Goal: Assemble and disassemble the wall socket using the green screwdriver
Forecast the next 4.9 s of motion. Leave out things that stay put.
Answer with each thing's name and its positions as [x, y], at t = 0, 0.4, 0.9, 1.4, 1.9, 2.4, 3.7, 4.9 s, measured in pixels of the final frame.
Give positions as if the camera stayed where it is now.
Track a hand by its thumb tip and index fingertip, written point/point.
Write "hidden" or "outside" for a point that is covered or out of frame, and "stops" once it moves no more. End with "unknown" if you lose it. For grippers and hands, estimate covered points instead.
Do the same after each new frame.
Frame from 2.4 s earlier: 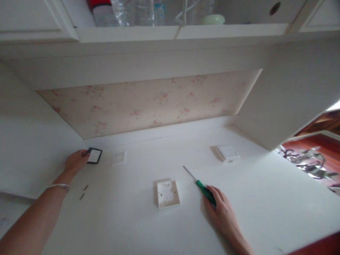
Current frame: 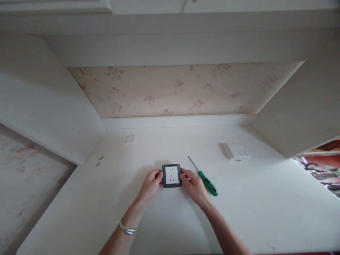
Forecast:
dark-framed socket module: [172, 176] [172, 176] [172, 176] [172, 176] [175, 180] [177, 182] [191, 177] [195, 168]
white socket back box: hidden hidden hidden hidden [172, 179] [170, 182] [172, 180] [177, 188]
left hand: [165, 171]/[167, 173] [164, 173]/[164, 171] [164, 173]/[164, 165] [164, 174]/[165, 166] [165, 179]/[166, 168] [165, 180]/[165, 168] [163, 181]/[162, 172] [172, 202]/[172, 199]
right hand: [182, 175]/[179, 169] [181, 176]/[177, 171] [180, 176]/[178, 171] [180, 176]/[178, 169] [178, 180]/[179, 168] [186, 177]/[187, 177] [197, 188]/[199, 174] [205, 173]/[201, 166]

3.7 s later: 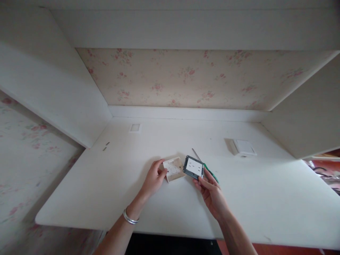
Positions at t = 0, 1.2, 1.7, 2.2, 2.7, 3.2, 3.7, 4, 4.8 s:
dark-framed socket module: [194, 167] [199, 159] [187, 173] [185, 179] stops
white socket back box: [174, 169] [180, 177] [181, 180] [183, 181] [182, 180] [183, 181] [183, 180] [182, 181] hidden
left hand: [166, 168]/[165, 160] [174, 188]/[174, 185] [176, 191]/[172, 168] [181, 196]/[176, 166] stops
right hand: [200, 177]/[202, 165] [210, 164]/[206, 158] [196, 164]/[191, 164] [190, 166]/[186, 171] [191, 163]/[188, 168] [190, 164]/[187, 169] [190, 165]/[187, 169] stops

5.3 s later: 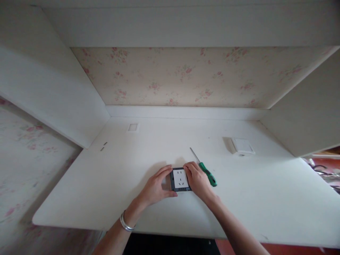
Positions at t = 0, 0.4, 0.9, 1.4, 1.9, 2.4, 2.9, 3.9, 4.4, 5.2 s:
dark-framed socket module: [181, 179] [180, 180] [180, 179] [181, 178] [181, 178] [181, 179] [181, 179] [185, 184] [189, 185] [182, 182]
right hand: [186, 167]/[182, 168] [187, 169]/[183, 169] [190, 171]/[186, 167] [189, 185]/[187, 170] [189, 184]/[188, 168] [188, 185]/[186, 169] [189, 184]/[185, 170] [189, 190]/[185, 176] [199, 186]/[201, 171] [191, 192]/[187, 183]

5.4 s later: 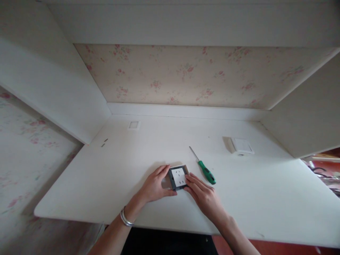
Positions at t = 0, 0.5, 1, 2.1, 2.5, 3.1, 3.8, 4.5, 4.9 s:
left hand: [175, 196]/[171, 165] [175, 193]/[172, 167] [171, 187]/[176, 180] [167, 193]/[176, 186] [170, 192]/[176, 186] [170, 192]/[176, 186] [170, 191]/[176, 185] [173, 192]/[172, 176] [174, 190]/[174, 172]
right hand: [188, 189]/[184, 181] [188, 189]/[182, 181] [190, 188]/[182, 178] [190, 193]/[182, 185] [189, 193]/[182, 185] [189, 193]/[182, 183] [188, 192]/[181, 183] [186, 184]/[183, 172] [183, 182]/[181, 169]

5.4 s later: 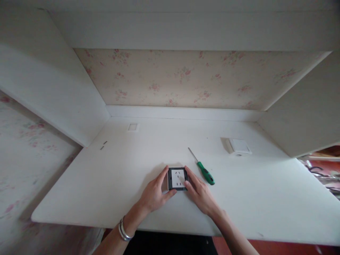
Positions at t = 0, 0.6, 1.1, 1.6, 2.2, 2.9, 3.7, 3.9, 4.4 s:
green screwdriver: [201, 166] [201, 166] [204, 166] [212, 177] [207, 178] stops
small metal screw: [102, 147] [102, 147] [116, 149] [130, 151] [146, 160] [170, 173] [171, 175] stops
left hand: [173, 191]/[169, 168] [130, 161]/[131, 160] [103, 149]/[101, 151] [129, 152]/[129, 153] [160, 173]/[162, 173] [169, 176]/[171, 174] [168, 179]/[174, 179] [170, 180]/[176, 178] [171, 179]/[172, 175]
right hand: [187, 184]/[185, 168] [205, 176]/[208, 166] [211, 176]/[211, 169] [225, 185]/[221, 181] [220, 187]/[219, 183] [219, 185]/[217, 182] stops

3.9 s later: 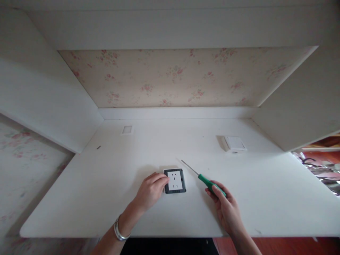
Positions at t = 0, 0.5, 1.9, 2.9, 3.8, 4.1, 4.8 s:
green screwdriver: [203, 178] [202, 179] [179, 178] [174, 177] [157, 170] [161, 172] [159, 170]
left hand: [166, 183]/[171, 181] [166, 182]/[168, 178] [169, 194]/[166, 169] [169, 195]/[166, 169] [169, 195]/[167, 175] stops
right hand: [214, 187]/[212, 182] [214, 188]/[212, 182] [186, 177]/[187, 170] [177, 178]/[178, 171] [153, 177]/[160, 168] [156, 179]/[164, 168] [155, 179]/[159, 167]

